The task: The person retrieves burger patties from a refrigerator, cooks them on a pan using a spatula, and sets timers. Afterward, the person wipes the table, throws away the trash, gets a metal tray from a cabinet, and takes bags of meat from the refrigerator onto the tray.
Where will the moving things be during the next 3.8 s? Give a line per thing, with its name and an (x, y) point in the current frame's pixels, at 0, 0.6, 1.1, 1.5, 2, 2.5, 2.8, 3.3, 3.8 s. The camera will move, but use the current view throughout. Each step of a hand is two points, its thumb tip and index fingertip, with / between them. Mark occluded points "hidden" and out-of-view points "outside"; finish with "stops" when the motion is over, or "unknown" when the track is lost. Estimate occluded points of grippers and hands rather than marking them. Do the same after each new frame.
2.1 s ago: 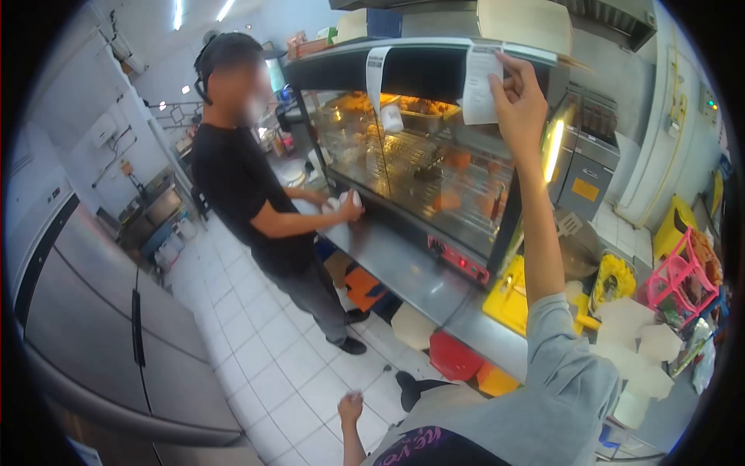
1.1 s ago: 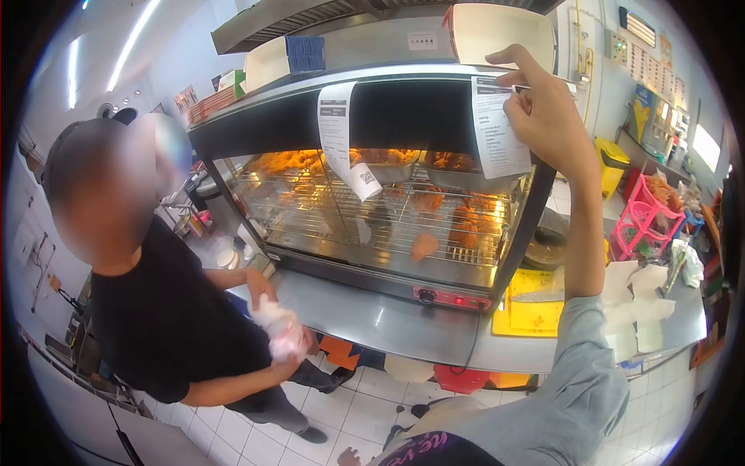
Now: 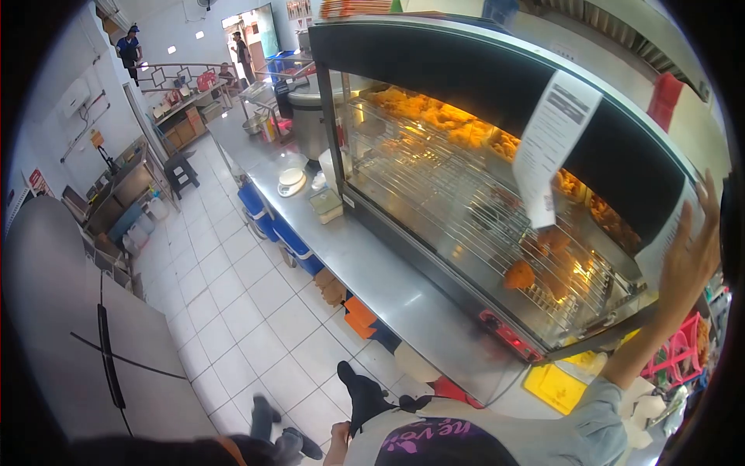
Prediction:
left hand: (349, 419)/(350, 425) (274, 364)/(277, 365) (284, 411)/(287, 411) (397, 445)/(395, 437) outside outside outside unknown
right hand: (690, 203)/(702, 172) (679, 229)/(694, 205) (171, 248)/(168, 249) outside unknown

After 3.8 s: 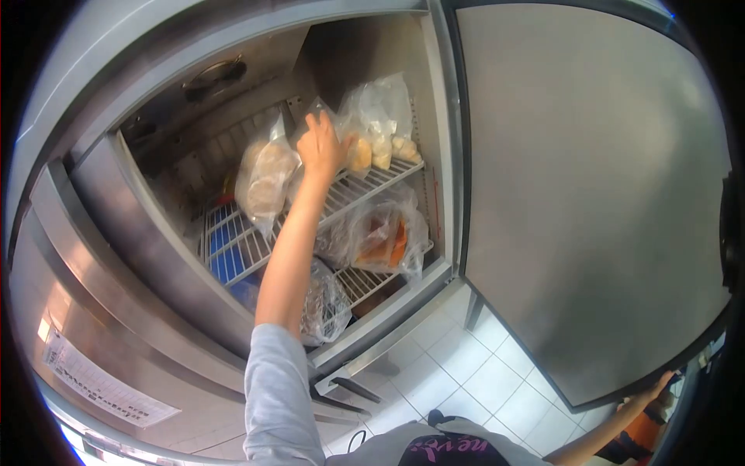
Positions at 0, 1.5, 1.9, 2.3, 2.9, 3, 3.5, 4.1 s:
steel refrigerator door with checklist: hidden (526, 255) (384, 195) (338, 191) (338, 191) (338, 191) hidden hidden
clear plastic bag of patties: (265, 177) (258, 418) outside (468, 416) (624, 258) (633, 242) (669, 216) (659, 187)
left hand: (344, 130)/(326, 119) (163, 418)/(185, 419) (257, 465)/outside (477, 410)/(466, 414) (632, 201)/(629, 214) (639, 188)/(636, 200) (665, 168)/(664, 185) (664, 184)/(664, 179)

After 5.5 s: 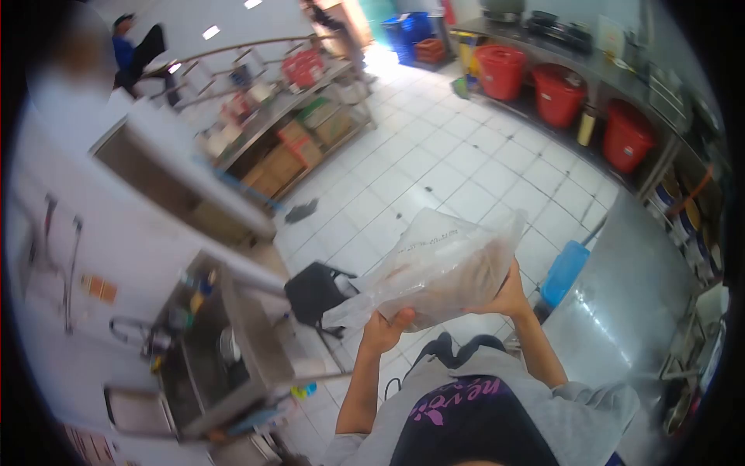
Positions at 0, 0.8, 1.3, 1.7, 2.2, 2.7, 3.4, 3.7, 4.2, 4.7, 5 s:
clear plastic bag of patties: (442, 274) (494, 70) (506, 38) (528, 24) (539, 6) (544, 2) (548, 8) (551, 10) (552, 13) (544, 7) (513, 10)
left hand: (409, 309)/(404, 286) (471, 63)/(480, 73) (493, 32)/(500, 43) (518, 22)/(521, 25) (532, 8)/(536, 9) (540, 2)/(544, 6) (547, 7)/(553, 13) (548, 10)/(554, 15) (550, 14)/(553, 17) (537, 9)/(540, 12) (503, 6)/(503, 7)
right hand: (467, 309)/(482, 233) (501, 76)/(516, 66) (508, 41)/(522, 36) (531, 28)/(543, 28) (540, 6)/(549, 5) (545, 1)/outside (549, 2)/(553, 1) (549, 3)/(552, 3) (550, 6)/(554, 7) (548, 0)/(557, 4) (542, 28)/(545, 30)

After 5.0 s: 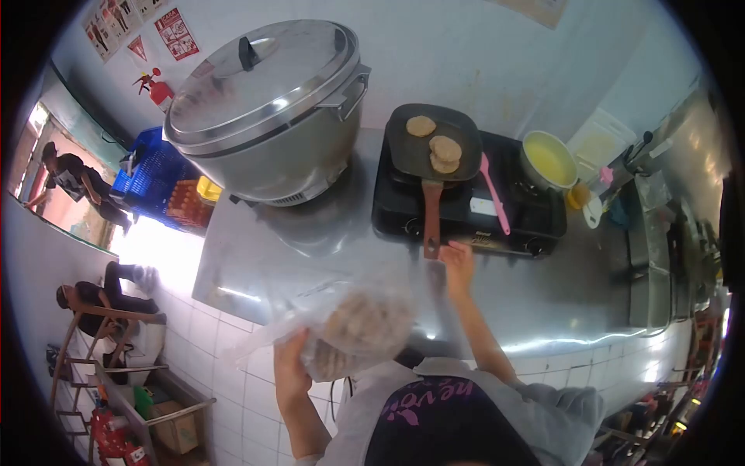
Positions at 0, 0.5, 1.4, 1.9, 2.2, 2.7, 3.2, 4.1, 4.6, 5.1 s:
clear plastic bag of patties: (355, 326) (212, 303) (202, 306) (190, 309) (198, 300) (219, 295) (234, 298) (300, 314) (293, 314) (285, 322)
pink spatula: (495, 192) (495, 192) (495, 192) (495, 192) (495, 192) (495, 192) (495, 192) (455, 187) (464, 162) (463, 143)
left hand: (307, 333)/(305, 312) (176, 312)/(186, 304) (167, 313)/(182, 309) (159, 317)/(173, 314) (165, 307)/(179, 303) (182, 301)/(195, 296) (197, 302)/(211, 299) (267, 311)/(273, 305) (269, 316)/(274, 311) (260, 324)/(264, 320)
right hand: (443, 247)/(451, 241) (414, 230)/(417, 230) (356, 313)/(371, 294) (296, 272)/(300, 256) (299, 271)/(292, 257) (355, 276)/(355, 261) (329, 257)/(328, 253) (497, 206)/(498, 200) (496, 179)/(493, 175) (492, 155)/(490, 148)

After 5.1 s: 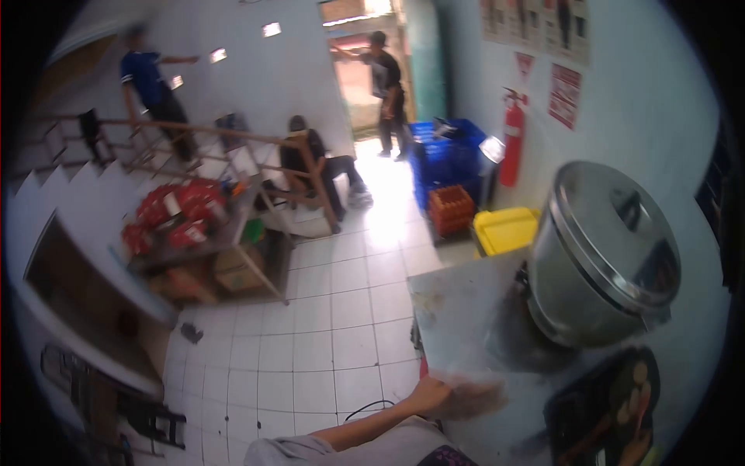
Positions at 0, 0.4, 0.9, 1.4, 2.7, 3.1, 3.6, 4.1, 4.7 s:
clear plastic bag of patties: (468, 396) (462, 395) (462, 403) (486, 402) (483, 396) (483, 395) (480, 396) stops
pink spatula: (641, 410) (636, 412) (636, 415) (634, 421) (649, 420) (651, 414) (618, 454) (624, 458) (634, 407)
left hand: (457, 378)/(455, 375) (445, 378)/(452, 375) (453, 390)/(452, 383) (476, 385)/(477, 379) (475, 378)/(476, 375) (476, 378)/(477, 373) (470, 377)/(472, 372) stops
right hand: (641, 434)/(645, 428) (639, 428)/(639, 428) (631, 441)/(638, 431) (632, 443)/(634, 441) (642, 440)/(644, 440) (638, 442)/(642, 439) outside outside (617, 440)/(623, 432)

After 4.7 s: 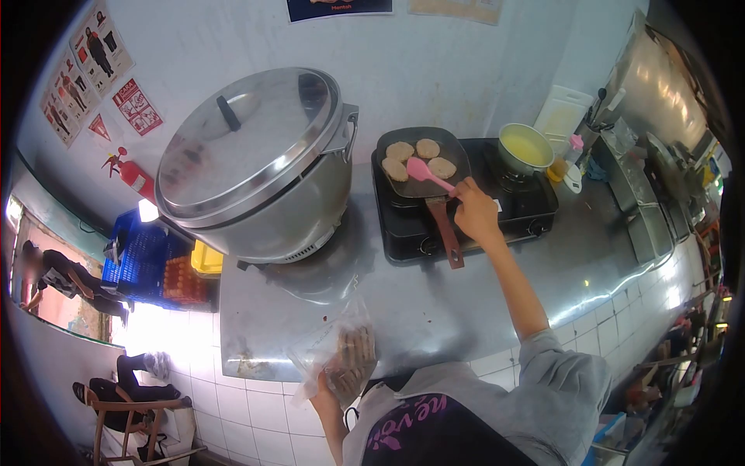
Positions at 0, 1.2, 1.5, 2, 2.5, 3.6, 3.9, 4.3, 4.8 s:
pink spatula: (433, 177) (475, 174) (470, 171) (467, 154) (453, 136) (470, 154) (476, 158) (489, 157) (489, 153)
left hand: (319, 367)/(317, 360) (319, 360)/(318, 355) (320, 361)/(319, 355) (321, 362)/(321, 356) (321, 361)/(320, 355) (322, 358)/(321, 354) (327, 359)/(328, 358) (332, 361)/(335, 359) (332, 365)/(337, 363)
right hand: (465, 202)/(459, 193) (512, 186)/(504, 175) (497, 183)/(493, 172) (495, 173)/(491, 160) (474, 148)/(469, 138) (499, 155)/(493, 152) (512, 172)/(505, 167) (512, 182)/(512, 169) (509, 175)/(509, 166)

